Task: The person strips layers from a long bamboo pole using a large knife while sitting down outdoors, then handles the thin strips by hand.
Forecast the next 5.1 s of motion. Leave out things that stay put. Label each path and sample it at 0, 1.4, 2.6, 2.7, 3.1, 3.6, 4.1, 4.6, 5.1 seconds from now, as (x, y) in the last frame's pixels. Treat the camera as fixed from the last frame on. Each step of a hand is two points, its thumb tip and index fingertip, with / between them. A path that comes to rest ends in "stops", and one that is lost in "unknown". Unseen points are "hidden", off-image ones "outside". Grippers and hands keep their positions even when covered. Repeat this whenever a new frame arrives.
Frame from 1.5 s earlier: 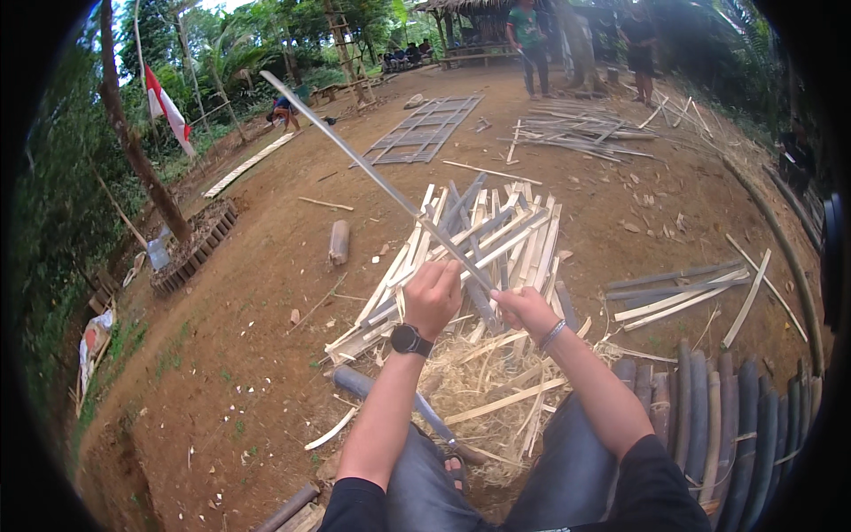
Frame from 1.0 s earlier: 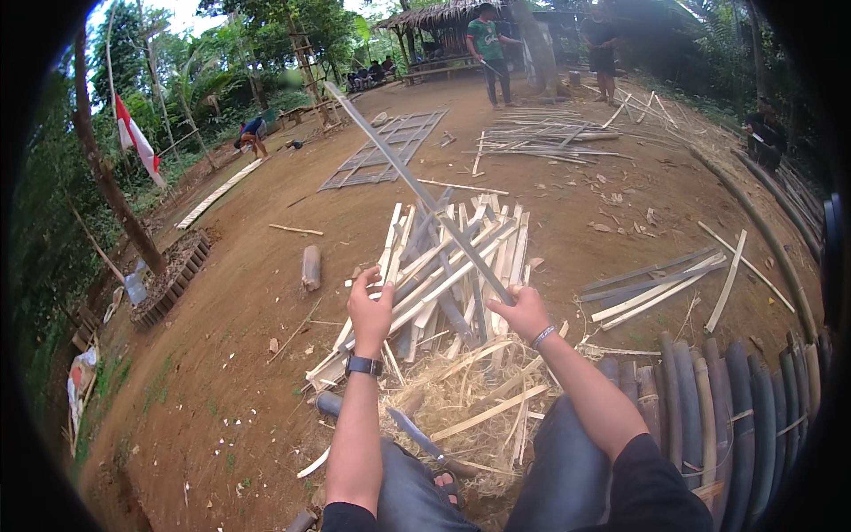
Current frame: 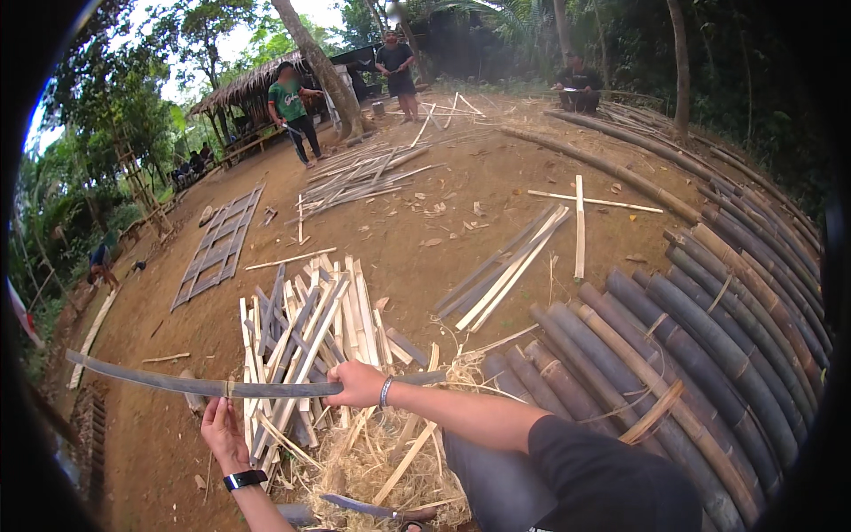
long bamboo strip, dark on one side and pale on the other: (246, 390) (247, 389) (242, 395) (241, 397) (240, 370) (219, 398) (191, 438) (186, 433) (163, 432)
left hand: (221, 400)/(218, 397) (224, 395)/(231, 400) (224, 404)/(228, 403) (224, 404)/(228, 405) (275, 408)/(263, 391) (225, 394)/(231, 392) (171, 429)/(178, 428) (171, 422)/(165, 417) (135, 413)/(127, 403)
right hand: (329, 402)/(339, 392) (334, 400)/(343, 392) (329, 410)/(339, 401) (326, 412)/(336, 404) (321, 400)/(334, 393) (316, 423)/(323, 411) (339, 428)/(339, 411) (341, 435)/(342, 417) (322, 436)/(311, 420)

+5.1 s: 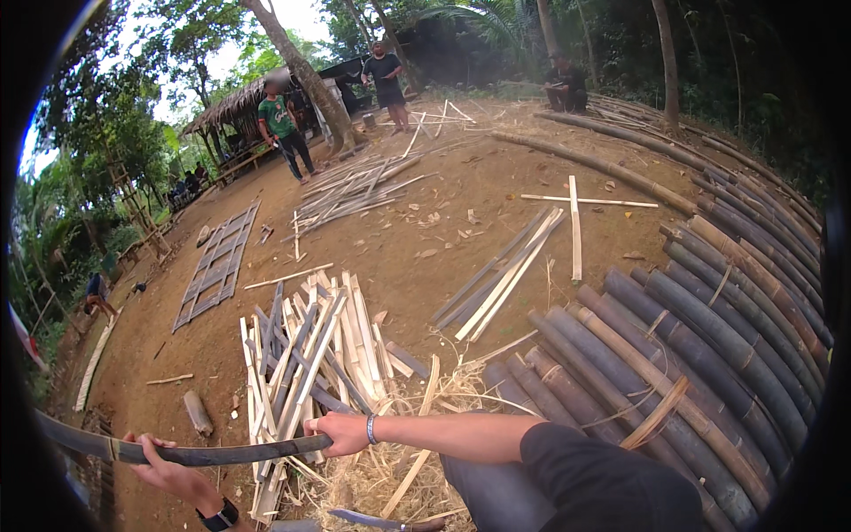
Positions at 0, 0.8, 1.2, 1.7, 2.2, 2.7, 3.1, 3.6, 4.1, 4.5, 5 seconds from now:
long bamboo strip, dark on one side and pale on the other: (166, 455) (174, 305) (329, 292) (360, 286) (402, 300) (401, 315) (399, 317) (400, 321) (397, 325) (408, 318) (410, 320)
left hand: (138, 437)/(130, 428) (236, 369)/(255, 388) (327, 384)/(319, 397) (349, 406)/(345, 412) (344, 423)/(342, 441) (299, 431)/(296, 434) (291, 432)/(282, 424) (290, 432)/(284, 427) (295, 434)/(292, 432) (307, 436)/(303, 437) (309, 433)/(306, 434)
right hand: (323, 454)/(311, 438) (324, 421)/(317, 410) (345, 333)/(338, 345) (346, 346)/(354, 343) (390, 316)/(396, 317) (398, 309)/(405, 313) (398, 311)/(407, 315) (397, 313)/(407, 318) (401, 312)/(412, 319) (409, 309)/(419, 315) (411, 310)/(421, 315)

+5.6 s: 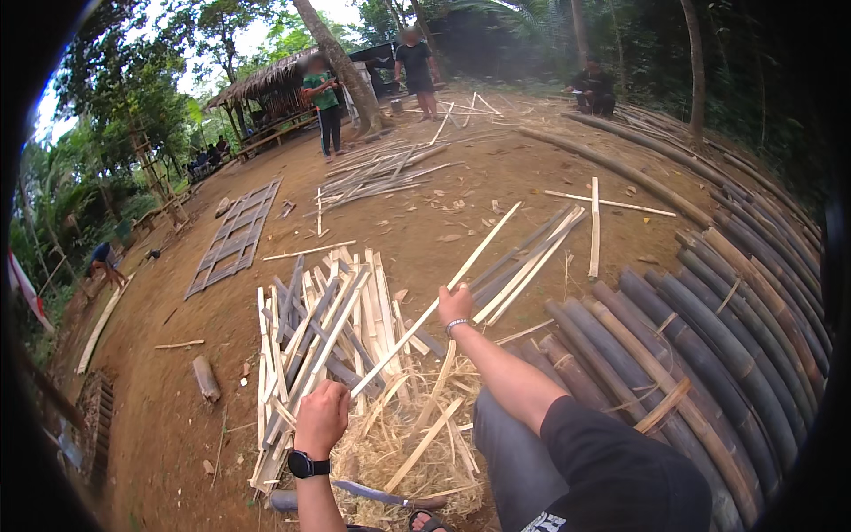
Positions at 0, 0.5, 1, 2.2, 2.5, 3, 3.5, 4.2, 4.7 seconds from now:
long bamboo strip, dark on one side and pale on the other: (441, 297) (442, 303) (428, 305) (428, 292) (424, 281) (408, 269) (400, 282) (404, 304) (397, 305)
left hand: (347, 395)/(344, 396) (349, 394)/(348, 393) (301, 391)/(296, 387) (369, 432)/(361, 432) (385, 404)/(384, 411) (384, 391)/(371, 394) (383, 400)/(367, 394) (322, 454)/(310, 447) (315, 452)/(294, 431)
right hand: (444, 287)/(452, 293) (449, 288)/(456, 295) (437, 282)/(444, 287) (431, 279)/(438, 284) (420, 283)/(425, 287) (388, 313)/(394, 312) (384, 320)/(389, 322) (422, 278)/(419, 285) (391, 306)/(393, 308)

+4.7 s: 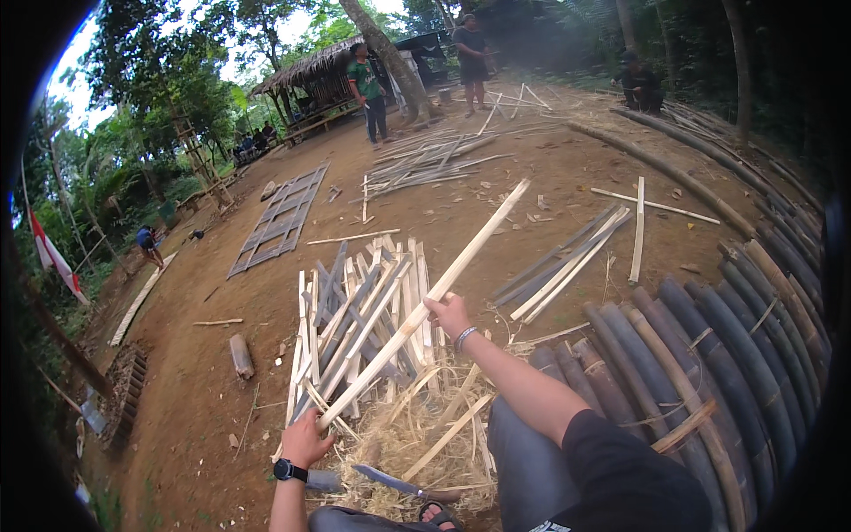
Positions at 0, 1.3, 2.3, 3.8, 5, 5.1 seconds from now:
long bamboo strip, dark on one side and pale on the other: (431, 299) (398, 340) (358, 357) (366, 392) (342, 402) (341, 404)
left hand: (336, 436)/(318, 415) (333, 409)/(319, 401) (338, 400)/(318, 406) (342, 413)/(349, 439) (362, 400)/(341, 395) (356, 398)/(343, 390)
right hand: (425, 300)/(427, 302) (387, 334)/(385, 355) (400, 314)/(399, 320) (427, 291)/(429, 297) (383, 359)/(384, 369) (380, 354)/(383, 367)

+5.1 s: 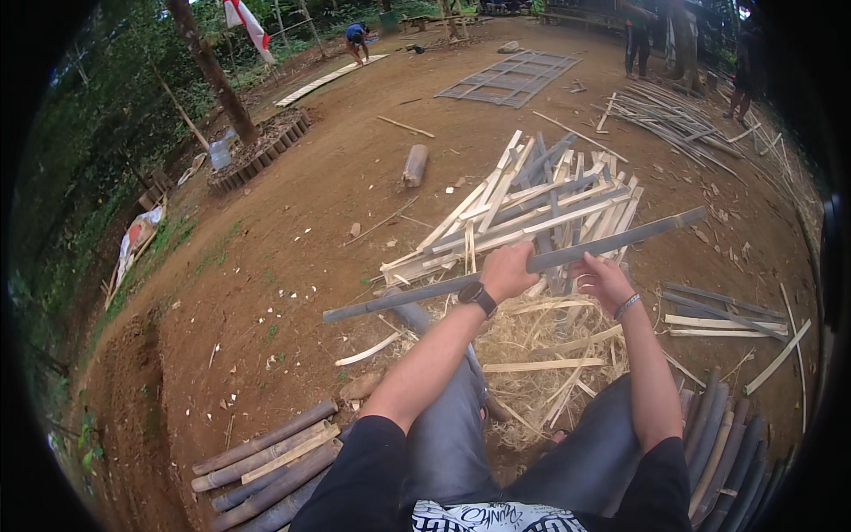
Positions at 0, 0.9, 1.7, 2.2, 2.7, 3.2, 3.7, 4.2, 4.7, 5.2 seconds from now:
long bamboo strip, dark on one side and pale on the other: (516, 269) (639, 271) (638, 264) (655, 242) (651, 257) (649, 257) (641, 256) (641, 253) (638, 252) (634, 251)
left hand: (535, 274)/(528, 258) (499, 322)/(497, 281) (483, 289)/(463, 281) (505, 286)/(483, 279) (508, 284)/(492, 277) (500, 275)/(490, 273) (473, 254)/(477, 261) (468, 247)/(479, 243) (477, 244)/(480, 236) (473, 238)/(474, 233)
right hand: (586, 254)/(577, 266) (680, 247)/(675, 261) (686, 253)/(678, 266) (644, 239)/(635, 249) (657, 247)/(651, 256) (662, 247)/(657, 258) (674, 246)/(669, 255) (673, 249)/(665, 256) (669, 249)/(660, 259) (667, 248)/(658, 260)

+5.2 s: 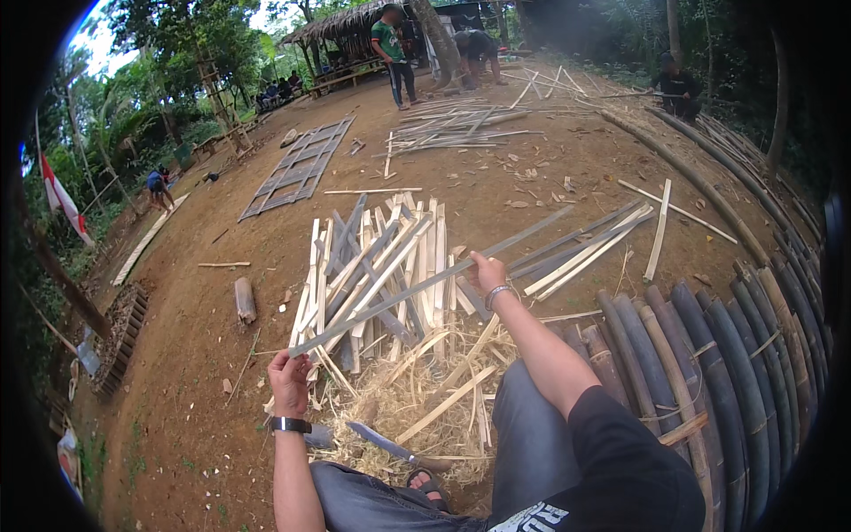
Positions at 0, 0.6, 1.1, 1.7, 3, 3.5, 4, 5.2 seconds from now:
long bamboo strip, dark on one side and pale on the other: (437, 278) (447, 274) (456, 270) (465, 265) (433, 224) (525, 209) (581, 238) (550, 260)
left hand: (296, 355)/(294, 351) (301, 359)/(301, 354) (297, 363)/(294, 362) (288, 346)/(271, 333) (383, 350)/(368, 355) (483, 339)/(470, 303) (373, 353)/(359, 337) (324, 419)/(310, 406)
right hand: (473, 250)/(471, 265) (475, 249)/(473, 263) (473, 249)/(473, 263) (467, 254)/(467, 268) (390, 305)/(396, 311) (503, 259)/(510, 262) (549, 254)/(562, 263) (424, 331)/(408, 359)

